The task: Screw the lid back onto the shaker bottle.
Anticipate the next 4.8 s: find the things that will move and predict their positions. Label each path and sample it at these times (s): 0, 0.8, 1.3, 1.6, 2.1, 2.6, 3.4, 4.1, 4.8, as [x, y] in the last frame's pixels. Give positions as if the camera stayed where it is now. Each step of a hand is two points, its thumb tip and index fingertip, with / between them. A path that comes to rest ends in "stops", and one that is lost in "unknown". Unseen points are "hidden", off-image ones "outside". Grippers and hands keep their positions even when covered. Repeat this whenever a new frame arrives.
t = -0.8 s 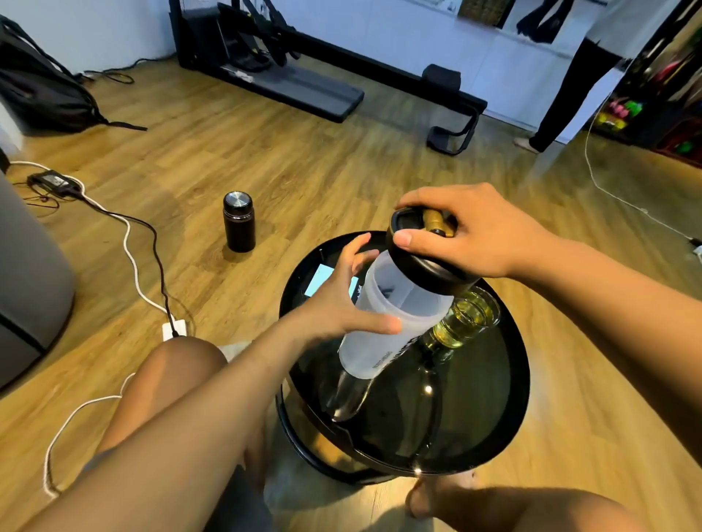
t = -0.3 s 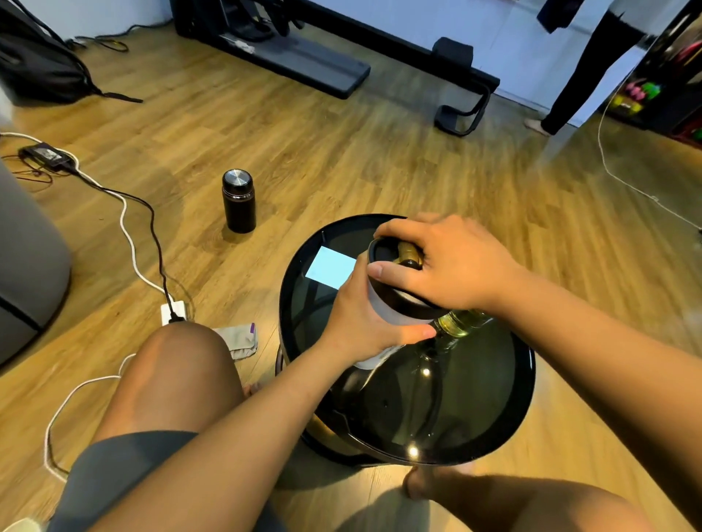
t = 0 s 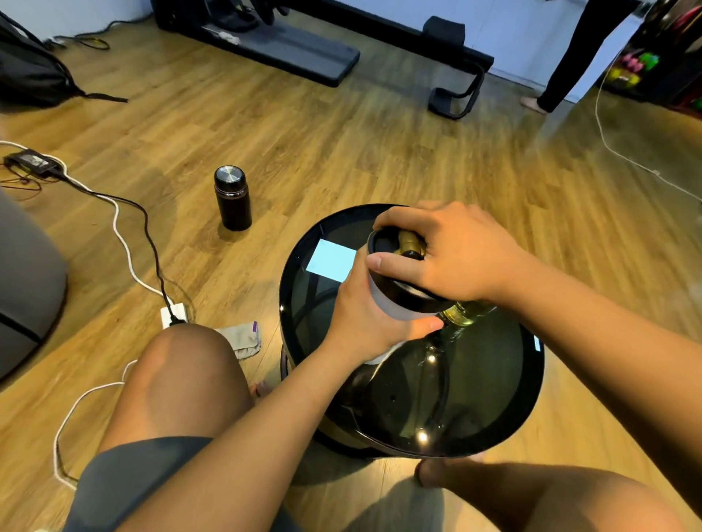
black shaker lid with gold flip cap: [409, 267] [421, 263] [419, 267] [415, 269] [408, 264] [407, 260] [425, 257] stops
translucent white shaker bottle: [389, 319] [394, 316] [392, 319] [393, 319] [389, 314] [393, 316] [403, 321] stops
left hand: [437, 323]/[392, 261] [440, 324]/[396, 249] [444, 324]/[388, 249] [443, 326]/[397, 249] [444, 324]/[384, 249] [437, 325]/[388, 263] [434, 329]/[414, 262] [455, 320]/[429, 258] [462, 322]/[413, 246]
right hand: [368, 250]/[369, 219] [417, 201]/[440, 220] [377, 237]/[393, 202] [369, 213]/[413, 223] [371, 255]/[373, 221] [368, 246]/[378, 219] [384, 285]/[378, 230] [385, 273]/[386, 231] [383, 264]/[390, 227]

